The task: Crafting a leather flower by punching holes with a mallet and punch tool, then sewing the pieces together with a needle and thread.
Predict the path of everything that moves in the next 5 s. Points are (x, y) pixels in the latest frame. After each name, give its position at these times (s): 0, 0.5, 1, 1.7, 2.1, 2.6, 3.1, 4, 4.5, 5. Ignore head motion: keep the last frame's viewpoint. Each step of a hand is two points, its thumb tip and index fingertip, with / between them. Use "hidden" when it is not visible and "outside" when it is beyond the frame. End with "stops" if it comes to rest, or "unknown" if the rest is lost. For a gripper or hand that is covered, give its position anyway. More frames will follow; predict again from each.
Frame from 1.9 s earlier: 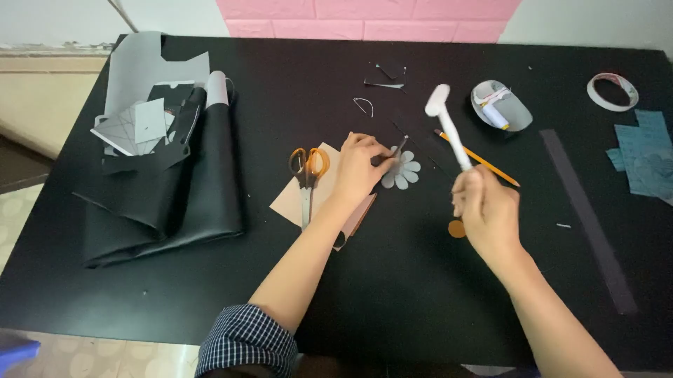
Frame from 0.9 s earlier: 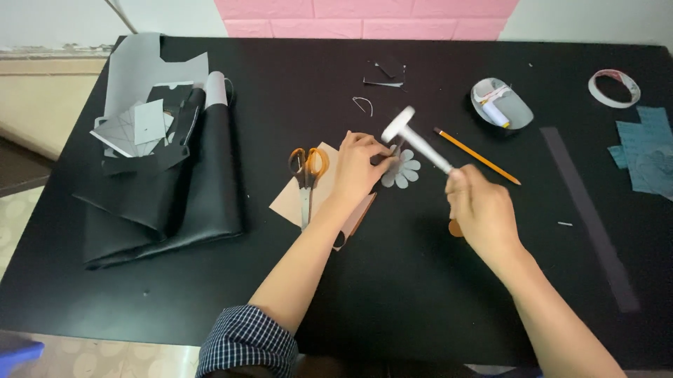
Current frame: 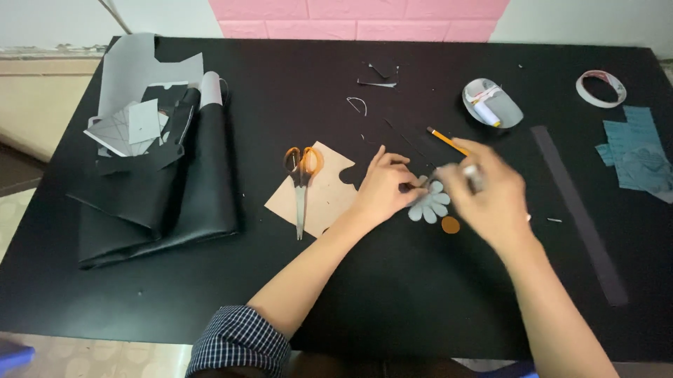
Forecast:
white mallet: (484, 185) (478, 195) (463, 209) (443, 168) (444, 172) (444, 174) (441, 175) (503, 162) (447, 132) (426, 140)
metal punch tool: (427, 182) (429, 188) (422, 193) (418, 148) (417, 153) (417, 154) (413, 155) (416, 153) (392, 141) (393, 139)
gray leather flower: (429, 202) (430, 204) (424, 203) (411, 180) (408, 179) (407, 180) (407, 180) (415, 180) (397, 164) (397, 164)
left hand: (423, 191)/(417, 186) (421, 207)/(419, 190) (415, 210)/(415, 189) (406, 192)/(396, 166) (406, 190)/(396, 166) (404, 192)/(396, 167) (384, 166)/(404, 140) (418, 165)/(423, 153) (395, 151)/(399, 141) (393, 150)/(398, 143)
right hand: (449, 168)/(451, 150) (438, 172)/(442, 188) (418, 187)/(429, 200) (411, 147)/(416, 158) (405, 154)/(419, 166) (413, 156)/(420, 166) (404, 154)/(418, 168) (558, 124)/(512, 142) (454, 162)/(442, 151) (437, 176)/(437, 179)

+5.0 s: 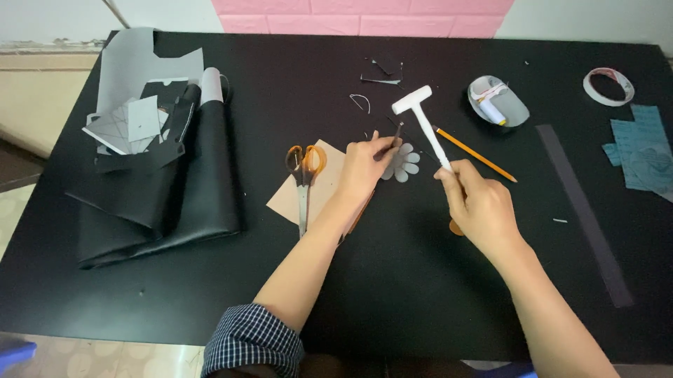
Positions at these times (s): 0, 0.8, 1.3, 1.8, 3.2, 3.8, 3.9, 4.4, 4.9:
white mallet: (431, 139) (466, 128) (438, 141) (429, 151) (426, 146) (502, 168) (475, 186) (477, 183) (479, 191)
metal punch tool: (396, 138) (395, 139) (396, 140) (398, 142) (403, 156) (438, 178) stops
gray leather flower: (400, 163) (400, 163) (400, 163) (400, 163) (410, 169) (435, 201) (433, 202) (434, 194) (436, 193)
left hand: (396, 148)/(401, 141) (396, 147)/(400, 139) (397, 147)/(399, 139) (396, 149)/(399, 140) (407, 158)/(410, 151) (438, 186)/(442, 181) (436, 183)/(438, 180) (431, 207)/(432, 182) (432, 208)/(435, 176)
right hand: (442, 175)/(442, 178) (475, 165)/(469, 175) (454, 176)/(452, 182) (446, 180)/(450, 184) (445, 177)/(443, 185) (486, 149)/(474, 153) (435, 185)/(439, 157) (449, 169)/(447, 177) (445, 170)/(452, 191)

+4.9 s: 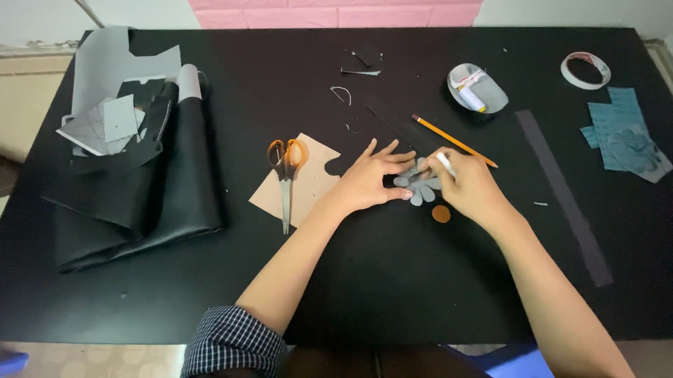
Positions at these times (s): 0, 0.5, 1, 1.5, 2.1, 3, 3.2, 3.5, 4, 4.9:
white mallet: (459, 178) (462, 176) (448, 175) (446, 175) (440, 175) (496, 150) (458, 127) (434, 147) (429, 147) (419, 147)
metal punch tool: (423, 168) (430, 166) (419, 165) (416, 168) (415, 164) (382, 137) (377, 137) (379, 137) stops
gray leather flower: (417, 183) (416, 181) (415, 182) (415, 182) (414, 185) (382, 163) stops
left hand: (414, 198)/(417, 166) (414, 198)/(412, 167) (412, 199)/(412, 168) (413, 199)/(414, 169) (414, 176)/(416, 164) (384, 151)/(379, 152) (381, 151)/(374, 152) (381, 149)/(376, 147) stops
right hand: (424, 159)/(432, 180) (432, 153)/(420, 165) (413, 153)/(428, 170) (413, 156)/(426, 172) (409, 157)/(425, 175) (529, 123)/(496, 129) (475, 139)/(464, 129) (459, 146)/(424, 159) (442, 161)/(422, 175) (434, 175)/(433, 179)

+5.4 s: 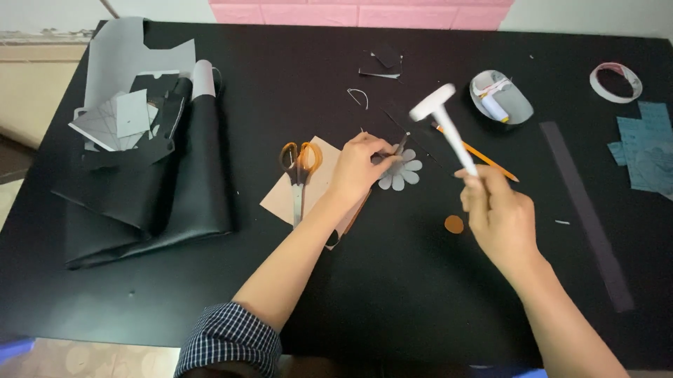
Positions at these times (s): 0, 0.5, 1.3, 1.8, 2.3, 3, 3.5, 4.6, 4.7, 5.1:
white mallet: (456, 145) (430, 158) (455, 149) (449, 152) (446, 153) (450, 153) (455, 152) (454, 152) (473, 146) (471, 145)
right hand: (469, 178)/(459, 181) (455, 183)/(450, 186) (485, 168)/(467, 196) (482, 169)/(464, 199) (478, 170)/(461, 203) (467, 185)/(455, 185) (470, 179)/(466, 179) (474, 179)/(470, 183) (491, 179)/(487, 179) (489, 177)/(484, 177)

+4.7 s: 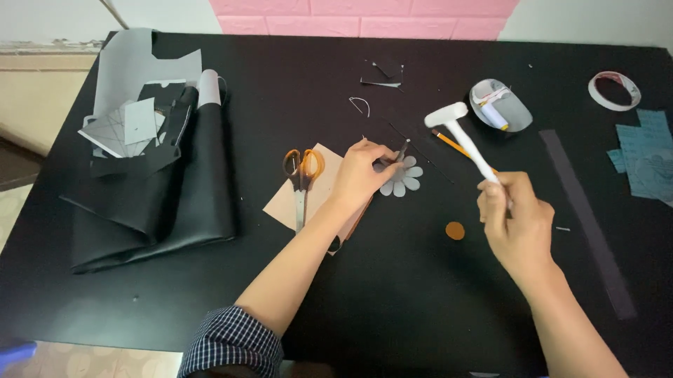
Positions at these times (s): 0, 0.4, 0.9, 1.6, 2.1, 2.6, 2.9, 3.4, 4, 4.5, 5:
white mallet: (473, 153) (471, 153) (452, 160) (446, 160) (479, 154) (443, 160) (443, 161) (479, 140) (472, 168) stops
metal punch tool: (402, 152) (402, 152) (403, 153) (401, 153) (402, 152) (400, 153) (401, 154) (400, 147) (424, 180) (420, 190) (429, 185)
gray leather flower: (401, 175) (401, 175) (401, 175) (401, 175) (401, 175) (401, 175) (401, 175) (401, 175) (417, 202) (419, 205) (420, 207)
left hand: (399, 166)/(398, 159) (399, 165)/(398, 159) (399, 167)/(399, 159) (398, 164)/(397, 160) (398, 164)/(395, 159) (398, 165)/(397, 160) (398, 166)/(397, 160) (399, 163)/(395, 160) (420, 189)/(416, 185) (412, 206)/(417, 190) (413, 212)/(412, 188)
right hand: (492, 186)/(487, 186) (489, 184)/(485, 183) (475, 189)/(470, 187) (472, 185)/(466, 191) (495, 182)/(484, 186) (472, 184)/(464, 188) (472, 186)/(465, 193) (496, 172)/(487, 173) (433, 189)/(442, 162) (414, 176)/(425, 204) (424, 166)/(427, 196)

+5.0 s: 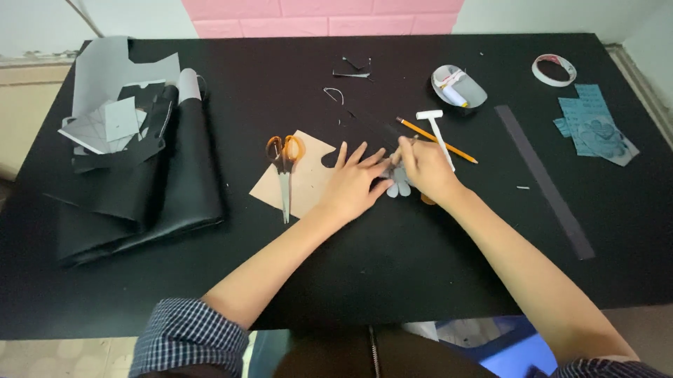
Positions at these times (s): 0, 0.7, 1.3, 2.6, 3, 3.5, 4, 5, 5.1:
white mallet: (441, 140) (441, 140) (441, 140) (441, 140) (441, 140) (441, 140) (441, 140) (429, 113) (418, 121)
metal punch tool: (403, 153) (402, 149) (413, 139) (401, 148) (399, 146) (398, 146) (398, 149) (373, 127) (374, 130)
gray leather flower: (397, 178) (400, 177) (397, 172) (395, 174) (396, 174) (396, 174) (403, 175) (381, 156) (381, 156)
left hand: (392, 182)/(389, 163) (401, 207)/(397, 184) (398, 207)/(398, 180) (398, 209)/(397, 181) (382, 167)/(383, 150) (405, 142)/(406, 135) (404, 161)/(407, 153) (376, 139)/(380, 134) (376, 141)/(378, 134)
right hand: (397, 136)/(402, 165) (392, 138)/(398, 166) (411, 130)/(401, 150) (389, 138)/(398, 158) (384, 141)/(394, 160) (393, 150)/(388, 159) (449, 134)/(456, 150) (443, 140)/(424, 149) (443, 145)/(424, 159)

